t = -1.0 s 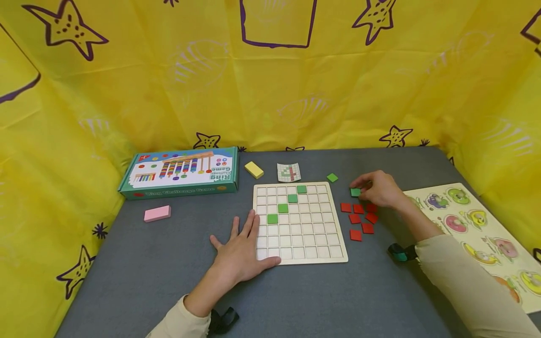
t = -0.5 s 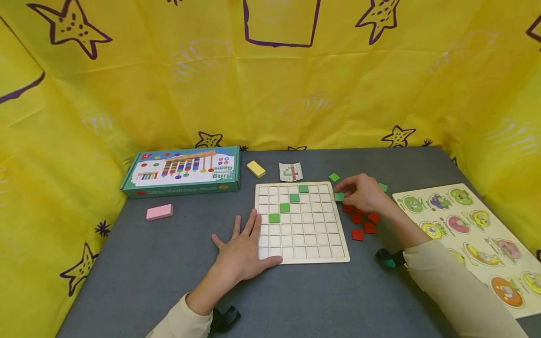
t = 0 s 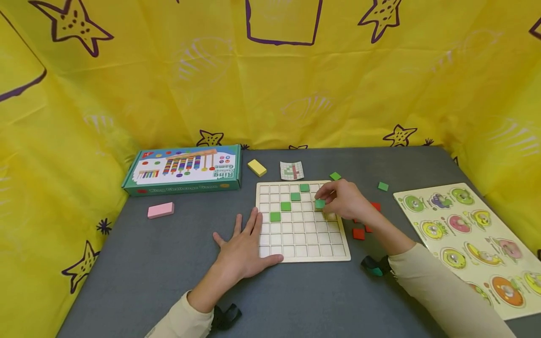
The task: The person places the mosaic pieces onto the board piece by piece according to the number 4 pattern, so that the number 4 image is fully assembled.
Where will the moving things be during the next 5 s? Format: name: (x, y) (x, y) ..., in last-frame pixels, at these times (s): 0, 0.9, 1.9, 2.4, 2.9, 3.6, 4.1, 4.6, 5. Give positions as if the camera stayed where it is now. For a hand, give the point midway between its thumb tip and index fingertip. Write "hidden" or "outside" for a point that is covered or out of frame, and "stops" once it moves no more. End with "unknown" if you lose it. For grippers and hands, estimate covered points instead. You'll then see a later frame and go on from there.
green square tile: (320, 204) (286, 224) (276, 227) stops
right hand: (319, 207) (285, 227) (273, 232) (284, 220) (316, 189) (333, 179) (334, 178) (337, 180) (336, 183)

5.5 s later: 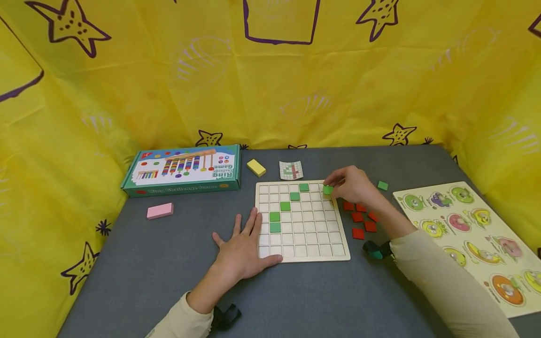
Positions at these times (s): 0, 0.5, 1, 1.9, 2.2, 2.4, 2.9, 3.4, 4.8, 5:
light green square tile: (328, 190) (312, 205) (298, 217) (286, 226) stops
right hand: (326, 191) (311, 208) (297, 221) (286, 230) (286, 230) (286, 229) (305, 211) (338, 189) (381, 183) (382, 184)

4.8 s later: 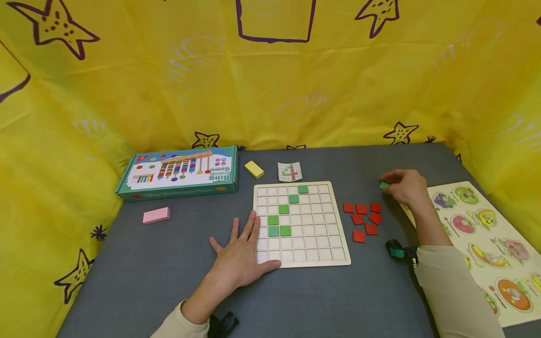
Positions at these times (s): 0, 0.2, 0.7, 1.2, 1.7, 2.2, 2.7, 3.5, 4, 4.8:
green square tile: (384, 186) (384, 186) (379, 186) (362, 187) (339, 195) (319, 208) (304, 223) (297, 230) stops
right hand: (382, 184) (383, 185) (377, 184) (361, 187) (337, 196) (317, 211) (303, 227) (298, 232) (298, 232) (333, 206)

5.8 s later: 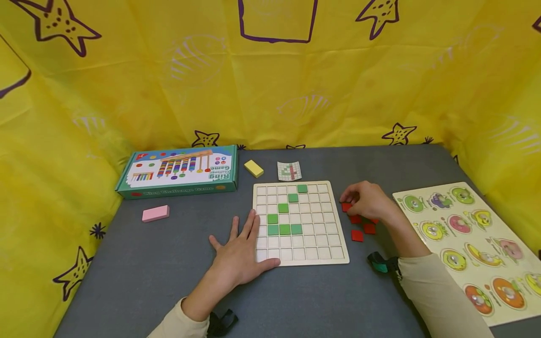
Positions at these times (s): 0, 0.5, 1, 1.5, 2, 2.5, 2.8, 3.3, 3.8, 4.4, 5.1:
red square tile: (346, 207) (344, 204) (338, 200) (320, 201) (309, 197) (304, 197) stops
right hand: (344, 209) (341, 207) (334, 203) (315, 204) (305, 199) (303, 199) (303, 199) (303, 198) (320, 195) (352, 202) (358, 209)

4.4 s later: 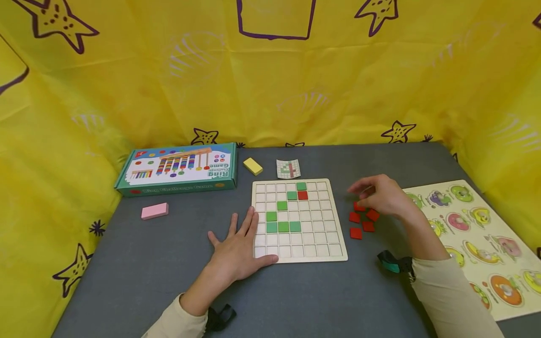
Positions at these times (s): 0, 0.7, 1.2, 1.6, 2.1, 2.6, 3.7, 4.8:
red square tile: (358, 207) (359, 205) (357, 205) (355, 203) (353, 200) (336, 202) (307, 204) (304, 204)
right hand: (351, 200) (357, 207) (355, 207) (354, 205) (351, 202) (334, 204) (307, 206) (304, 208)

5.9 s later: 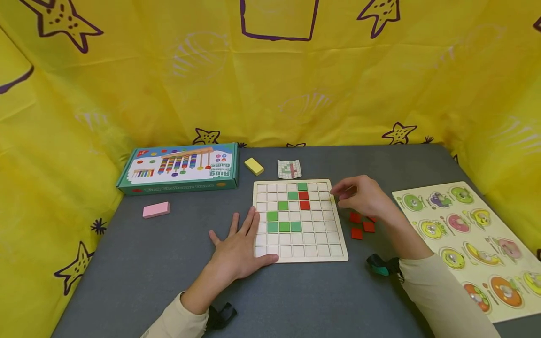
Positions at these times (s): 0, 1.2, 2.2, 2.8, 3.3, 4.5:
red square tile: hidden (373, 205) (370, 202) (367, 201) (357, 201) (315, 210)
right hand: (334, 200) (373, 206) (371, 204) (367, 202) (356, 203) (313, 213)

